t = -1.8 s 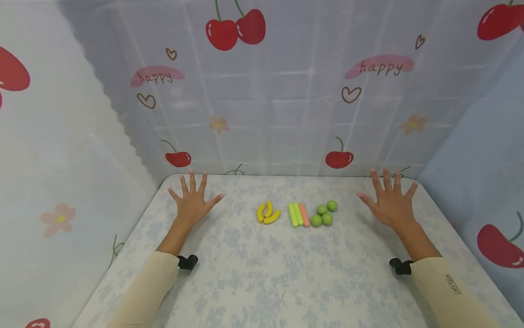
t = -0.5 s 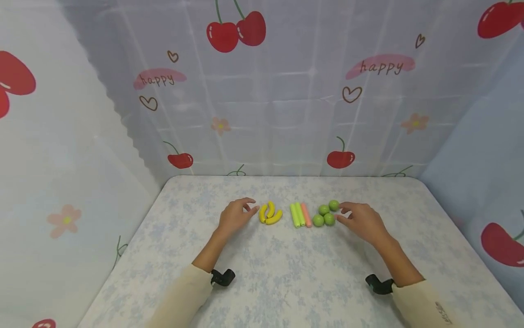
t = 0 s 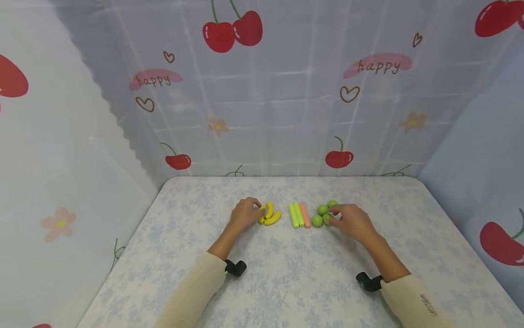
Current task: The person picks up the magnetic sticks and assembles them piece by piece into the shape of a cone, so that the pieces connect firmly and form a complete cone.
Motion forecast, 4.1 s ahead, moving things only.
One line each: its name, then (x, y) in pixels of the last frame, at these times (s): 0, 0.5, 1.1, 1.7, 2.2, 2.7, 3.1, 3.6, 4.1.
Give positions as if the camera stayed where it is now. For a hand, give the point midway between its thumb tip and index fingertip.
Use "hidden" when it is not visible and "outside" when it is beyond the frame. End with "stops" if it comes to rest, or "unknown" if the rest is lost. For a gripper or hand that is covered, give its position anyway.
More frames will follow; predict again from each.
yellow curved magnetic stick: (261, 212) (260, 210) (258, 208) (258, 210) (261, 209) (253, 205) (255, 207) (262, 217) (270, 226)
yellow curved magnetic stick: (273, 220) (273, 220) (267, 227) (263, 231) (267, 233) stops
green magnetic ball: (327, 219) (328, 220) (330, 219) (333, 217) (332, 217) (331, 217) (324, 218) (309, 222) (292, 229)
left hand: (265, 209) (264, 208) (263, 207) (264, 209) (265, 209) (259, 203) (263, 207) (272, 217) (279, 225)
right hand: (330, 218) (329, 221) (331, 220) (334, 220) (334, 219) (332, 219) (325, 220) (310, 224) (293, 230)

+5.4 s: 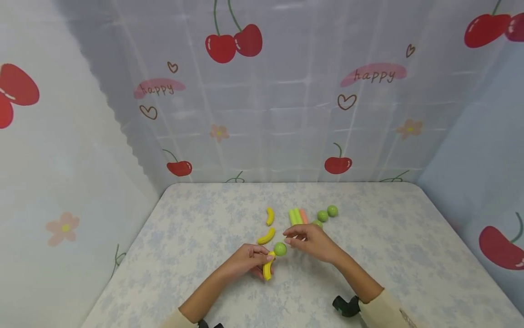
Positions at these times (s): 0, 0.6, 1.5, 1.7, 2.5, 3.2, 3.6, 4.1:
yellow curved magnetic stick: (267, 268) (253, 273) (252, 270) (251, 269) (253, 263) (262, 266) (274, 271) (273, 277)
yellow curved magnetic stick: (268, 238) (267, 238) (268, 244) (273, 244) (285, 250) (292, 251) (296, 247) (292, 248)
green magnetic ball: (280, 249) (268, 257) (265, 252) (265, 251) (263, 245) (273, 247) (278, 250) (275, 254)
left hand: (276, 259) (263, 264) (260, 262) (260, 261) (261, 255) (269, 257) (281, 260) (281, 255)
right hand: (287, 238) (271, 236) (270, 248) (272, 248) (282, 244) (285, 246) (290, 246) (285, 249)

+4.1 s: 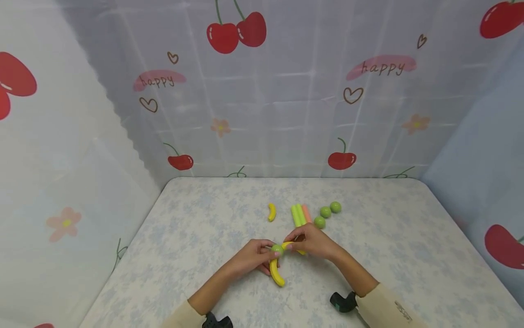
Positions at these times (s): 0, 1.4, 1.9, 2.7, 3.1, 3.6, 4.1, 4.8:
yellow curved magnetic stick: (275, 273) (273, 275) (273, 274) (273, 274) (273, 274) (276, 274) (286, 280) (287, 281)
yellow curved magnetic stick: (294, 245) (284, 245) (285, 245) (283, 244) (282, 241) (282, 241) (279, 247) (276, 249)
green magnetic ball: (277, 251) (270, 255) (269, 255) (269, 255) (269, 255) (269, 254) (272, 264) (272, 267)
green magnetic ball: (319, 222) (319, 222) (318, 222) (318, 230) (306, 239) (298, 243) (295, 243) (292, 245)
right hand: (288, 246) (323, 218) (320, 222) (317, 230) (308, 238) (299, 242) (296, 242) (295, 238)

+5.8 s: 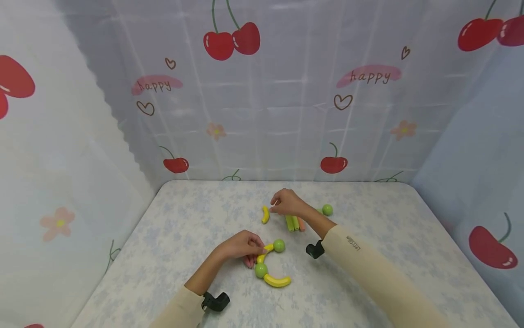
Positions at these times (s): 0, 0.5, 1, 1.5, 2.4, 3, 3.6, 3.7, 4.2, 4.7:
yellow curved magnetic stick: (266, 214) (266, 215) (265, 215) (271, 210) (293, 237) (293, 244) (291, 243) stops
left hand: (268, 253) (268, 253) (268, 253) (268, 252) (266, 249) (266, 248) (264, 253) (264, 254) (269, 236) (288, 242)
right hand: (272, 209) (268, 211) (269, 214) (271, 208) (292, 234) (291, 242) (288, 243) (288, 243) (298, 245) (296, 276)

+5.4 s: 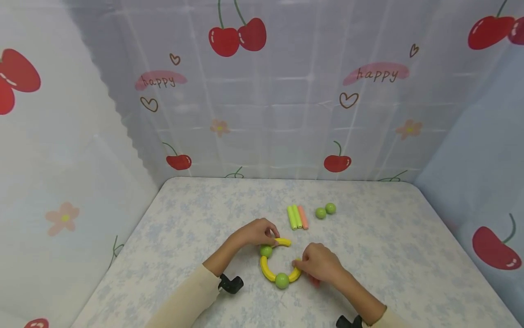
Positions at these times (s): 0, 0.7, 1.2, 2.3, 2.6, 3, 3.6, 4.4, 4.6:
yellow curved magnetic stick: (296, 273) (301, 265) (299, 260) stops
yellow curved magnetic stick: (267, 271) (276, 281) stops
yellow curved magnetic stick: (280, 241) (271, 247) stops
green magnetic ball: (282, 281) (296, 279) stops
green magnetic ball: (266, 251) (265, 264) stops
green magnetic ball: (331, 209) (331, 209) (331, 209) (334, 209) (332, 207) (319, 215) (296, 233) (284, 242) (284, 242)
right hand: (301, 269) (300, 259) (318, 226) (334, 209) (333, 207) (320, 216) (298, 235) (285, 242) (285, 243)

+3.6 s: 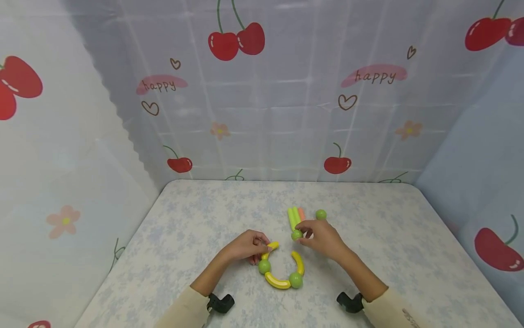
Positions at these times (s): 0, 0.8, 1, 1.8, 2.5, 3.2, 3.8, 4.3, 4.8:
yellow curved magnetic stick: (276, 282) (276, 282) (276, 282) (276, 282) (281, 283) (288, 283) stops
green magnetic ball: (296, 281) (296, 281) (296, 281) (296, 281) (300, 277) (304, 272) stops
green magnetic ball: (296, 235) (284, 243) stops
right hand: (299, 237) (285, 244) (285, 245) (301, 258) (302, 260) (300, 254) (299, 252) (303, 239) (307, 215)

